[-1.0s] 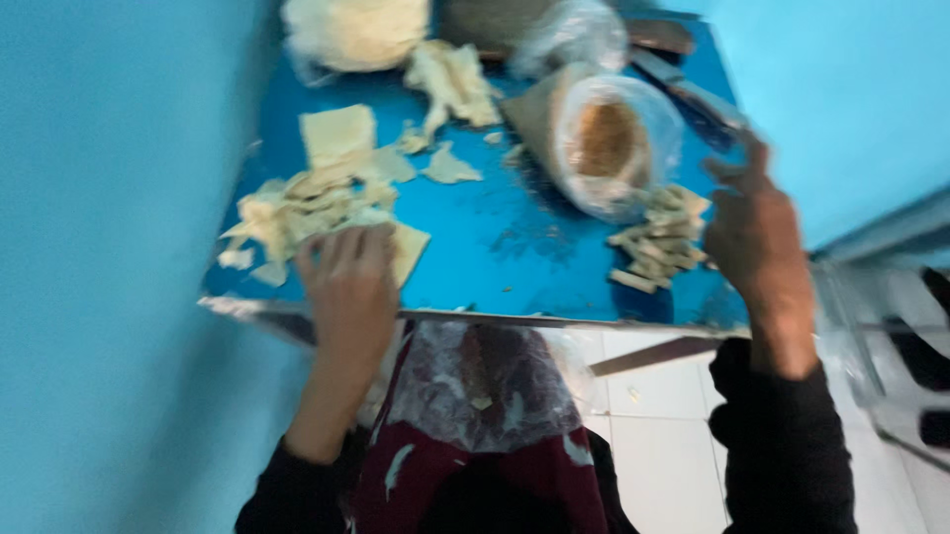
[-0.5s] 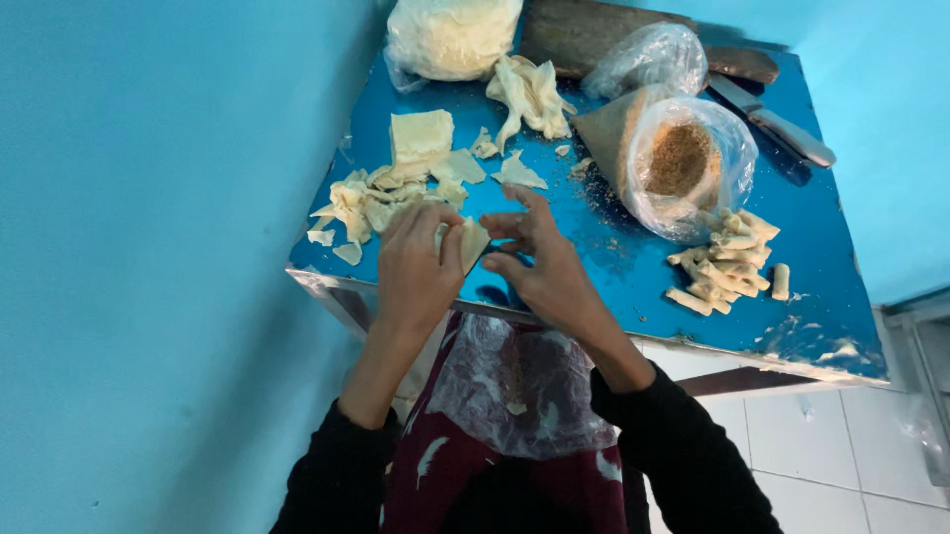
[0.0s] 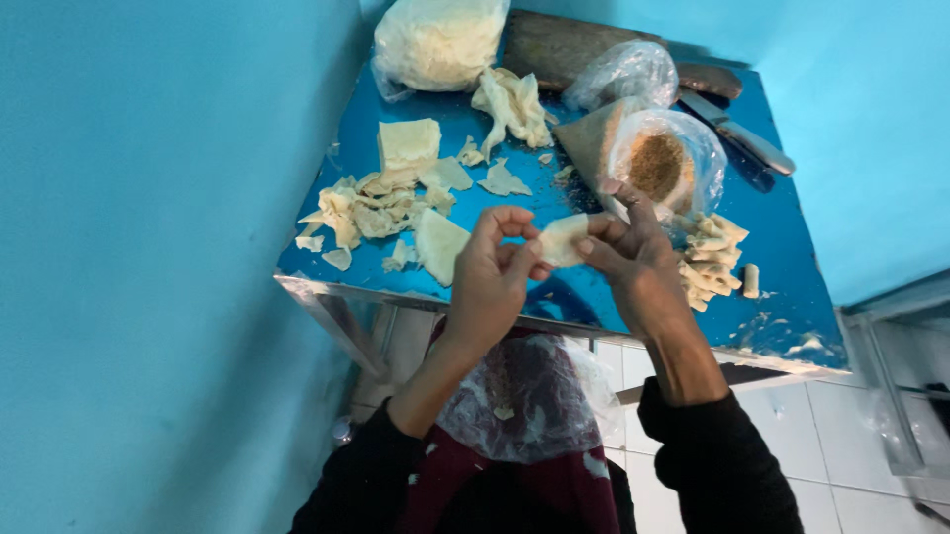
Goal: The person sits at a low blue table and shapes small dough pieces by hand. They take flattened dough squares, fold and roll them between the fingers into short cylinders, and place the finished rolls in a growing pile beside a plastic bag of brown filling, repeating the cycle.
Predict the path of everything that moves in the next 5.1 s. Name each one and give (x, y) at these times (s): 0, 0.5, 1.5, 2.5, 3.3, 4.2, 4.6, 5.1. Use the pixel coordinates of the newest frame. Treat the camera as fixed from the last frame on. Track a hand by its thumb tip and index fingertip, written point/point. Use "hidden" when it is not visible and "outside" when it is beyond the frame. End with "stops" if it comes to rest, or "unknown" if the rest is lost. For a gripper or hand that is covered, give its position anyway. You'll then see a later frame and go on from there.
thin dough wrapper: (563, 240) (591, 286) (591, 286) (591, 286) (577, 291) stops
left hand: (534, 241)/(529, 220) (545, 303)/(557, 276) (553, 342)/(562, 313) (558, 302)/(543, 293) (548, 296)/(538, 295) (556, 310)/(570, 294) (562, 295)/(564, 295) (553, 297)/(560, 291)
right hand: (583, 245)/(603, 186) (645, 257)/(641, 215) (636, 298)/(609, 271) (631, 173)/(655, 129) (602, 309)/(595, 267) (600, 310)/(597, 258) (584, 322)/(593, 257) (587, 303)/(579, 240)

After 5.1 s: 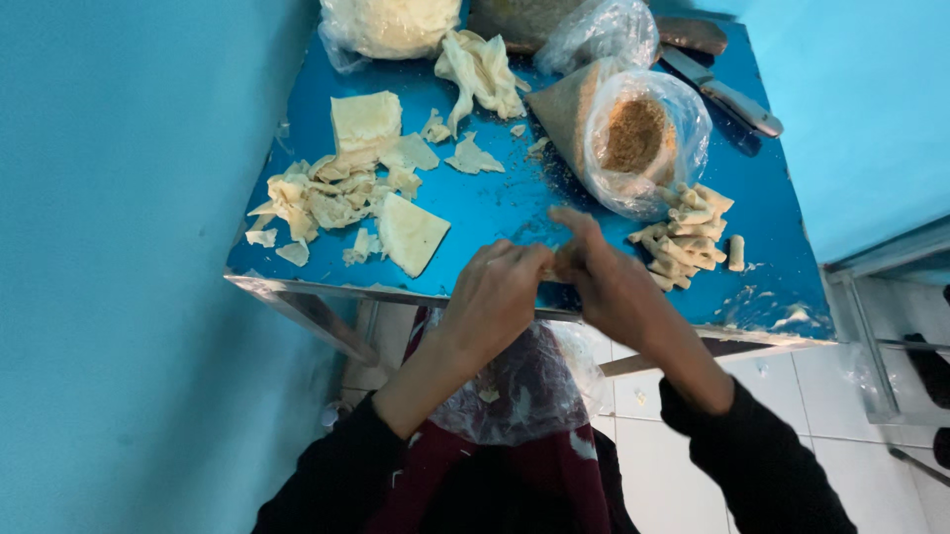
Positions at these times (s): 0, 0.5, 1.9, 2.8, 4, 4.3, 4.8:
thin dough wrapper: hidden hidden hidden hidden (440, 227) (594, 202) (559, 278)
stack of triangular dough wrappers: (411, 233) (411, 233) (411, 233) (411, 233) (435, 251) (429, 234) (413, 245)
left hand: (534, 274)/(541, 267) (543, 259)/(544, 261) (555, 271)/(525, 204) (404, 210)/(402, 200) (426, 221)/(423, 204) (410, 221)/(399, 200) (510, 316)/(520, 281)
right hand: (569, 278)/(558, 212) (573, 259)/(572, 200) (608, 286)/(585, 220) (591, 231)/(606, 164) (458, 230)/(481, 170) (619, 182)/(646, 140) (669, 285)/(679, 244)

